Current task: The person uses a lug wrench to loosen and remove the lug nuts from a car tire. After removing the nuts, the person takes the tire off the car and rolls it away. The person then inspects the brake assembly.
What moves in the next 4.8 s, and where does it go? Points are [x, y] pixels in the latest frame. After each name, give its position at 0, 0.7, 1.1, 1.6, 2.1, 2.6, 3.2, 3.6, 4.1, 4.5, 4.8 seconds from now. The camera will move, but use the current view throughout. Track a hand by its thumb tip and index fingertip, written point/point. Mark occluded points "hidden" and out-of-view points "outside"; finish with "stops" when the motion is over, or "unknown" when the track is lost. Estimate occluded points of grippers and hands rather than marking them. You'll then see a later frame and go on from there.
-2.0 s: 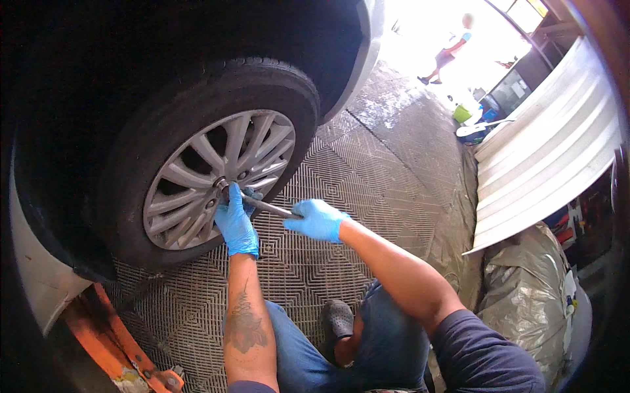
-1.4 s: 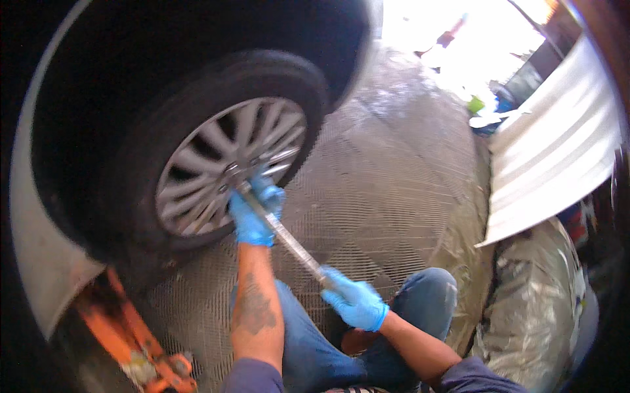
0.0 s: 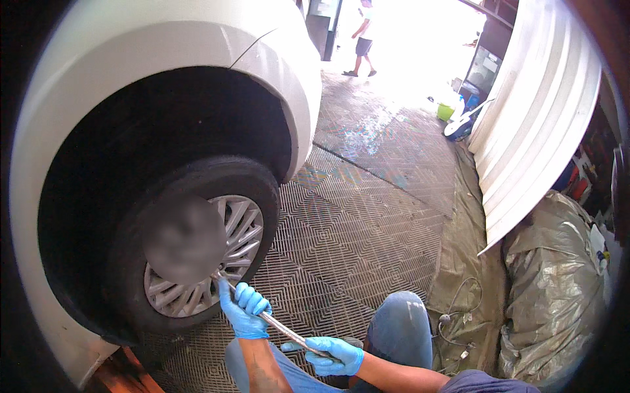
long steel lug wrench: [273, 321] [262, 312] [252, 314] [255, 312] [256, 314] [257, 308] [254, 311] [243, 319] [253, 313] [261, 314] [265, 313]
left hand: [220, 281]/[235, 299] [222, 281]/[234, 290] [217, 284]/[235, 291] [228, 283]/[241, 294] [235, 281]/[246, 296] [245, 281]/[250, 292] [228, 285]/[239, 302] [233, 296]/[240, 308] [238, 290]/[248, 295] [241, 285]/[250, 296] [228, 287]/[243, 282]
right hand: [309, 340]/[287, 347] [305, 343]/[301, 325] [297, 353]/[301, 350] [293, 360]/[293, 350] [298, 357]/[292, 341] [302, 348]/[299, 331] [295, 350]/[293, 344] [286, 359]/[282, 339] [288, 358]/[285, 332] [296, 351]/[290, 333] [295, 351]/[290, 339]

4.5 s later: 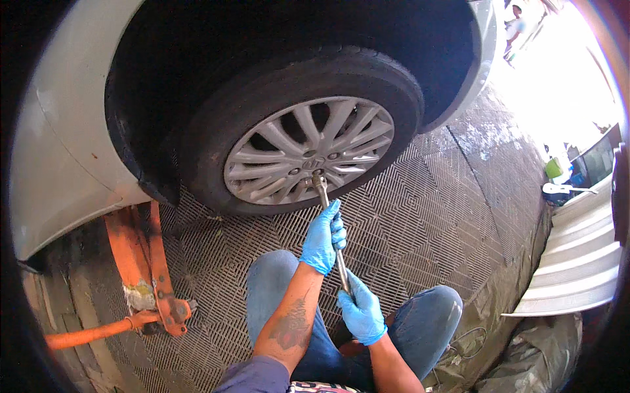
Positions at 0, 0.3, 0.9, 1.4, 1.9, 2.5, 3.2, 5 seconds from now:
long steel lug wrench: [335, 241] [337, 242] [332, 239] [335, 231] [362, 217] [355, 216] [372, 192] [344, 245]
chrome lug nut: hidden [310, 190] hidden hidden hidden hidden hidden [205, 261]
left hand: [335, 202]/[337, 217] [315, 196]/[331, 200] [313, 182]/[325, 188] [319, 169]/[326, 176] [298, 238]/[285, 219] [302, 216]/[294, 202] [213, 251]/[208, 250] [334, 214]/[333, 242]
right hand: [342, 295]/[347, 274] [341, 295]/[342, 280] [337, 294]/[338, 277] [339, 280]/[340, 266] [395, 261]/[391, 246] [390, 255]/[386, 242] [416, 202]/[418, 193] [366, 289]/[346, 291]

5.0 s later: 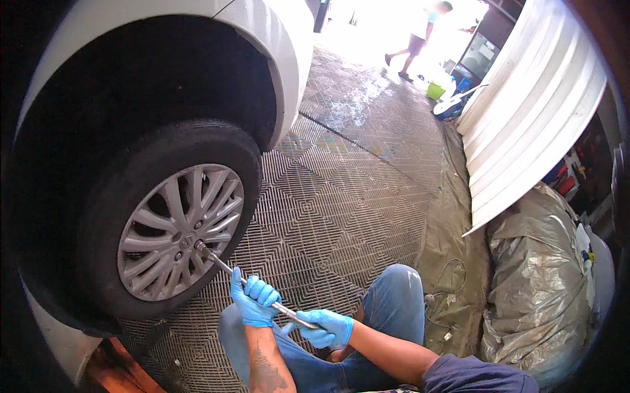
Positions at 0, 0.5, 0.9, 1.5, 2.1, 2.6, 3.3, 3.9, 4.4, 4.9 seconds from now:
left hand: [233, 270]/[247, 294] [242, 265]/[246, 289] [226, 267]/[236, 288] [247, 265]/[256, 278] [245, 269]/[251, 291] [239, 267]/[247, 290] [231, 266]/[243, 290] [226, 267]/[242, 291] [237, 268]/[253, 288] [244, 269]/[251, 291]
right hand: [298, 317]/[284, 327] [294, 323]/[298, 319] [287, 329]/[268, 326] [296, 320]/[292, 306] [288, 339]/[285, 331] [295, 329]/[286, 323] [292, 333]/[282, 330] [296, 322]/[285, 325] [295, 323]/[292, 316] [291, 322]/[285, 328]

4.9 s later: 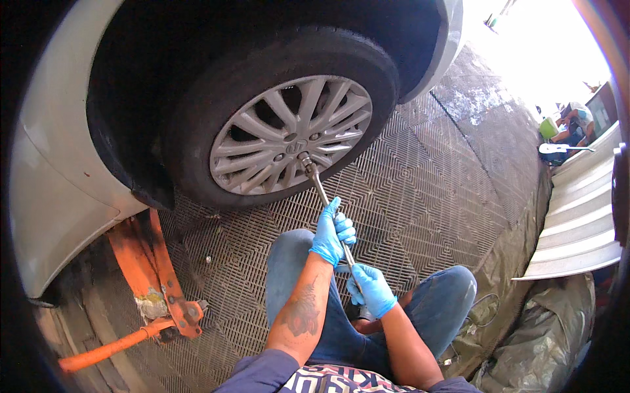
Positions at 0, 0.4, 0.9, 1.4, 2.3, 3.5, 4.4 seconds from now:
long steel lug wrench: [334, 221] [337, 219] [334, 220] [339, 232] [356, 198] [343, 205] [342, 206]
chrome lug nut: hidden hidden [304, 156] [288, 190] [211, 277] stops
left hand: [337, 198]/[333, 222] [335, 195]/[330, 219] [303, 159]/[308, 161] [275, 180]/[281, 182] [291, 170]/[313, 171] [314, 142]/[327, 147] [348, 195]/[340, 222]
right hand: [354, 268]/[343, 272] [346, 269]/[340, 268] [353, 274]/[360, 257] [364, 281]/[369, 260] [371, 265]/[378, 244] [359, 265]/[346, 256] [350, 261]/[351, 261]

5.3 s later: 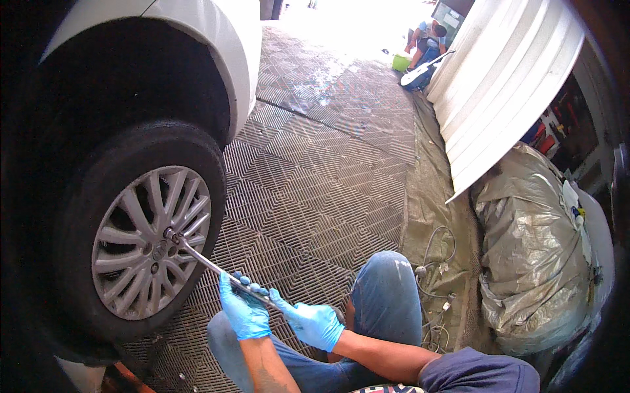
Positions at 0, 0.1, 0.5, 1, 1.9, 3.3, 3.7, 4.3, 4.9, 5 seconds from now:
left hand: [218, 273]/[236, 278] [226, 268]/[243, 276] [232, 262]/[246, 274] [222, 267]/[241, 288] [210, 278]/[229, 302] [236, 270]/[245, 290] [225, 277]/[241, 305] [237, 276]/[247, 290] [230, 276]/[242, 295] [237, 275]/[247, 288]
right hand: [290, 320]/[274, 295] [288, 313]/[280, 288] [298, 308]/[290, 291] [280, 324]/[278, 320] [273, 331]/[272, 344] [282, 323]/[282, 315] [279, 319]/[277, 325] [283, 323]/[280, 313] [280, 339]/[278, 332] [285, 329]/[288, 320]

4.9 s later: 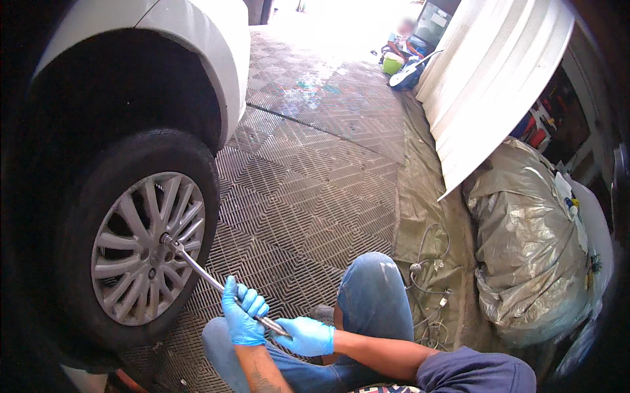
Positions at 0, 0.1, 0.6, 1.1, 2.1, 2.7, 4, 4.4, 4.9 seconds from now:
long steel lug wrench: [222, 289] [225, 286] [226, 287] [226, 282] [225, 288] [224, 289] [234, 290] [237, 290] [274, 307]
chrome lug nut: hidden hidden hidden hidden hidden hidden [184, 255] [189, 266] [215, 297]
left hand: [225, 279]/[238, 298] [232, 279]/[243, 291] [227, 275]/[238, 292] [230, 278]/[242, 287] [216, 275]/[231, 299] [218, 282]/[234, 307] [224, 276]/[235, 286] [233, 274]/[242, 281] [234, 275]/[232, 274]
right hand: [277, 338]/[275, 332] [282, 329]/[284, 321] [274, 331]/[275, 319] [287, 327]/[284, 314] [272, 326]/[268, 320] [274, 330]/[273, 340] [267, 327]/[272, 322] [272, 322]/[273, 317] [316, 326]/[312, 320]

